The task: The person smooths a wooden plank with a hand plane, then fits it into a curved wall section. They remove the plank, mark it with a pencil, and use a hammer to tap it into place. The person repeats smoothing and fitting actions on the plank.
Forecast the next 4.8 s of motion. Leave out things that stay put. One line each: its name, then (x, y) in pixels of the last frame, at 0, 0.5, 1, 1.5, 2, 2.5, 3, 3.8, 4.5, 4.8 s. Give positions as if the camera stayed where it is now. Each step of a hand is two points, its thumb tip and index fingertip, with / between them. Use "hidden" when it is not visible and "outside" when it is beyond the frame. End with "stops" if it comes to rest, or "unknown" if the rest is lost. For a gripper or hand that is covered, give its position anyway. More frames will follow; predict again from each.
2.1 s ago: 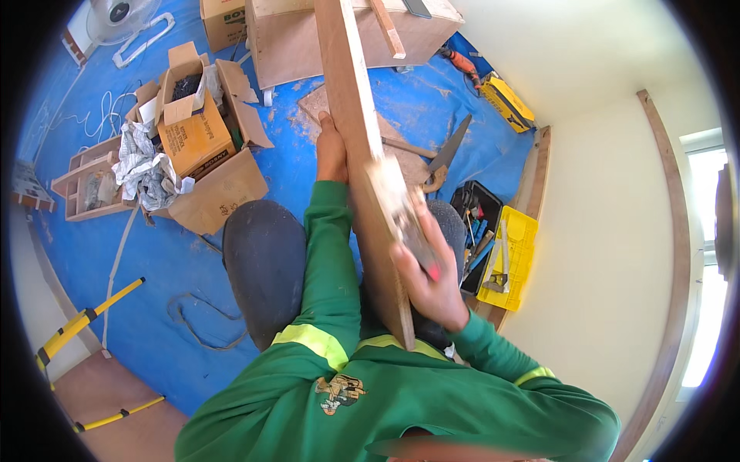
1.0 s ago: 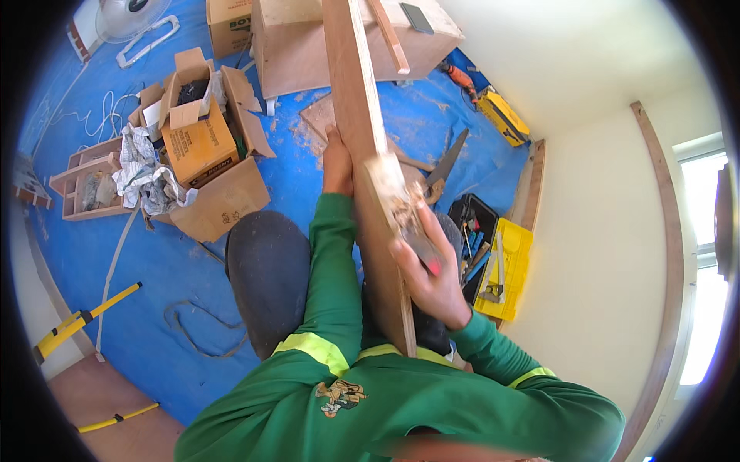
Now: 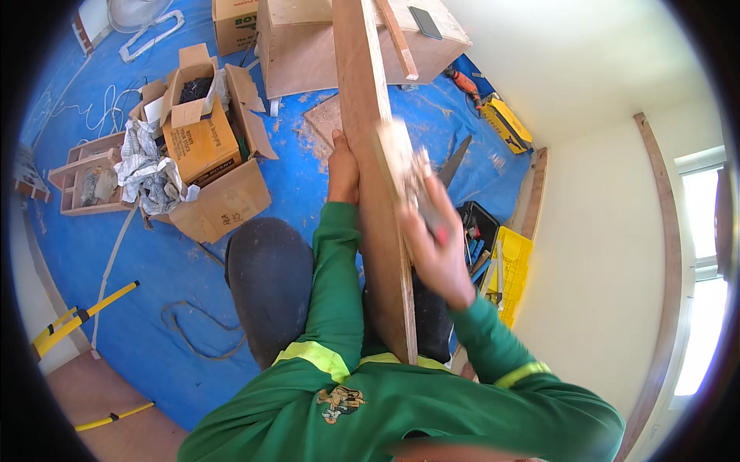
notched plywood plank: (368, 129) (372, 132) (371, 134) (327, 144) (307, 40) (342, 49) (318, 120) (332, 174) (332, 193) (332, 179)
wooden hand plane: (410, 179) (427, 153) (437, 135) (416, 226) (431, 258) (437, 275) (475, 240) (437, 228) (435, 271) (422, 195)
left hand: (337, 131)/(368, 134) (337, 132)/(366, 139) (330, 113)/(344, 119) (300, 44)/(303, 54) outside/(333, 6) outside/(359, 18) (301, 40)/(305, 55) (340, 82)/(295, 64) stops
right hand: (403, 208)/(420, 172) outside (444, 138)/(426, 139) (422, 225)/(409, 229) (433, 259)/(425, 263) (441, 279)/(434, 283) (483, 250)/(464, 242) (452, 246)/(434, 223) (441, 274)/(428, 258) (434, 212)/(421, 192)

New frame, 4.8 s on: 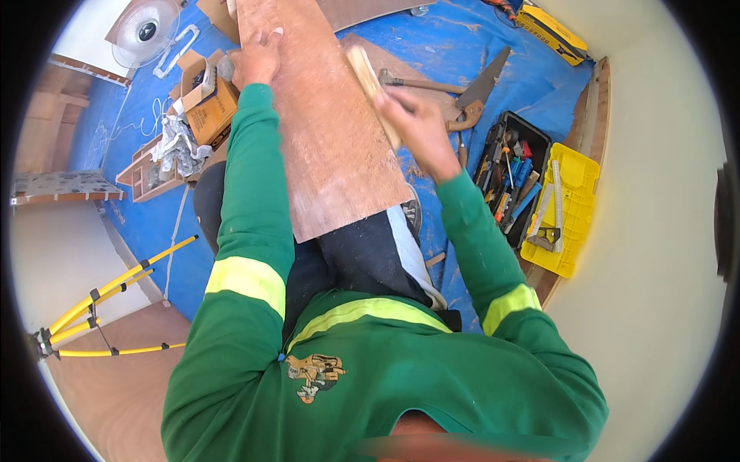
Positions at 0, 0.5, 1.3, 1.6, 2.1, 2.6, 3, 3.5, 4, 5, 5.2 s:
notched plywood plank: (320, 110) (315, 105) (314, 103) (321, 114) (306, 113) (297, 111) (300, 126) (292, 103) (280, 116) (133, 131) (87, 181)
wooden hand plane: (375, 96) (341, 36) (349, 46) (388, 136) (327, 39) (305, 8) (344, 108) outside (399, 201) (417, 150) (419, 162)
left hand: (279, 30)/(256, 30) (280, 33)/(258, 33) (283, 33)/(259, 33) (280, 39)/(258, 38) (271, 44)/(248, 47) (264, 46)/(242, 49) (260, 50)/(242, 51) (256, 47)/(237, 50) (249, 44)/(229, 57) (85, 131)/(91, 137) (49, 199)/(55, 208)
right hand: (382, 108)/(387, 96) (343, 37)/(344, 40) (350, 47)/(349, 51) (388, 134)/(395, 122) (327, 38)/(327, 43) (302, 3)/(303, 13) (342, 109)/(358, 97) outside (391, 181)/(397, 189) (417, 164)/(427, 162) (419, 175)/(427, 166)

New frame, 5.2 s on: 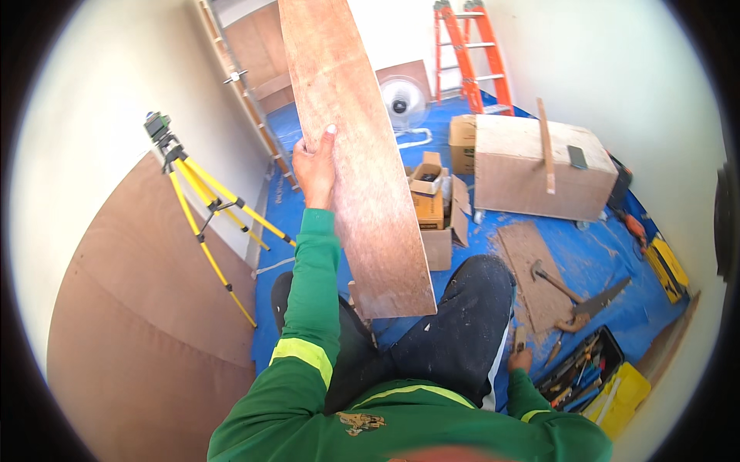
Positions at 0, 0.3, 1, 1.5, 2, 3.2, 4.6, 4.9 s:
notched plywood plank: (356, 156) (293, 152) (239, 159) (207, 204) (170, 266) (145, 447) outside outside
left hand: (332, 129)/(315, 136) (277, 154)/(261, 161) (249, 236)/(260, 238) (195, 212)/(188, 210) (120, 252)/(104, 267) outside outside outside
right hand: (514, 353)/(524, 349) (514, 345)/(530, 342) (246, 142)/(258, 128) (227, 211)/(236, 212) (197, 242)/(195, 244) (132, 419)/(120, 408) outside outside

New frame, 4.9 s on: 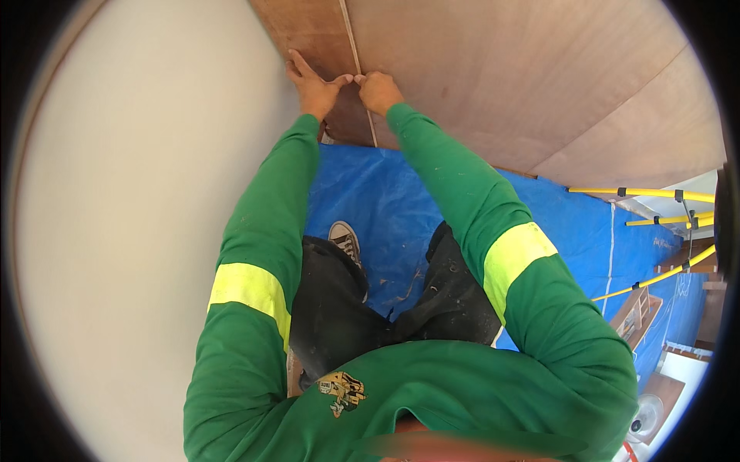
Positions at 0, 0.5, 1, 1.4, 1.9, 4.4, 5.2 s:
notched plywood plank: (318, 29) (320, 38) (321, 35) (330, 47) outside (303, 22) (293, 4)
left hand: (351, 74)/(288, 50) (327, 37)/(266, 45) (302, 19)/(272, 39) (345, 15)/(274, 12) outside unknown
right hand: (354, 80)/(361, 85) (356, 79)/(362, 86) (352, 79)/(362, 86) (348, 80)/(355, 85) (351, 79)/(358, 83) (345, 62)/(352, 66) (342, 70)/(353, 75)

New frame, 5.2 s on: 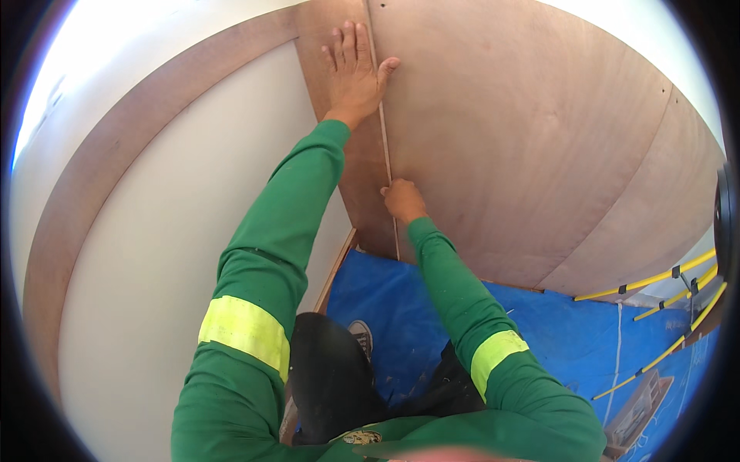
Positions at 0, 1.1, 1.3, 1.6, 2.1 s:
notched plywood plank: (353, 127) (352, 134) (352, 125) (356, 117) (380, 119)
left hand: (394, 58)/(359, 24) outside (352, 16)/(335, 10) (394, 149)/(351, 139) (400, 219)/(409, 229)
right hand: (382, 189)/(390, 195) (459, 249)/(467, 244) (458, 255)/(468, 249) (450, 252)/(459, 243) (439, 196)/(448, 183)

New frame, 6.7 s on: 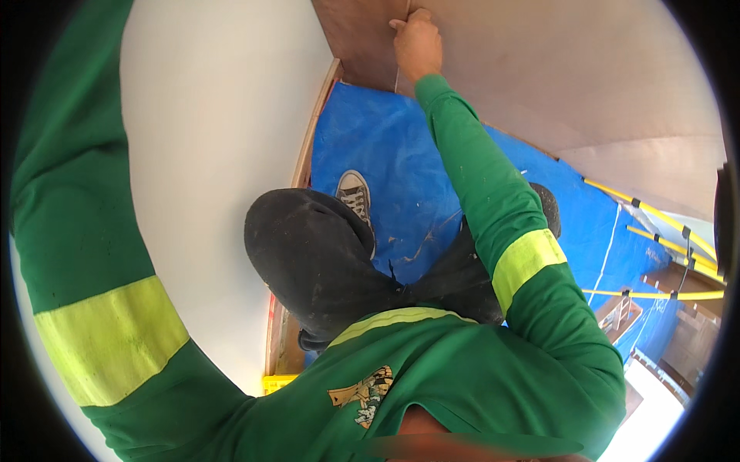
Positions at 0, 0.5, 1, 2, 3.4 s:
notched plywood plank: (358, 23) (363, 20) outside outside outside
right hand: (390, 20)/(414, 24) (395, 36)/(400, 47) (435, 43)/(456, 40) (532, 163)/(535, 157) unknown

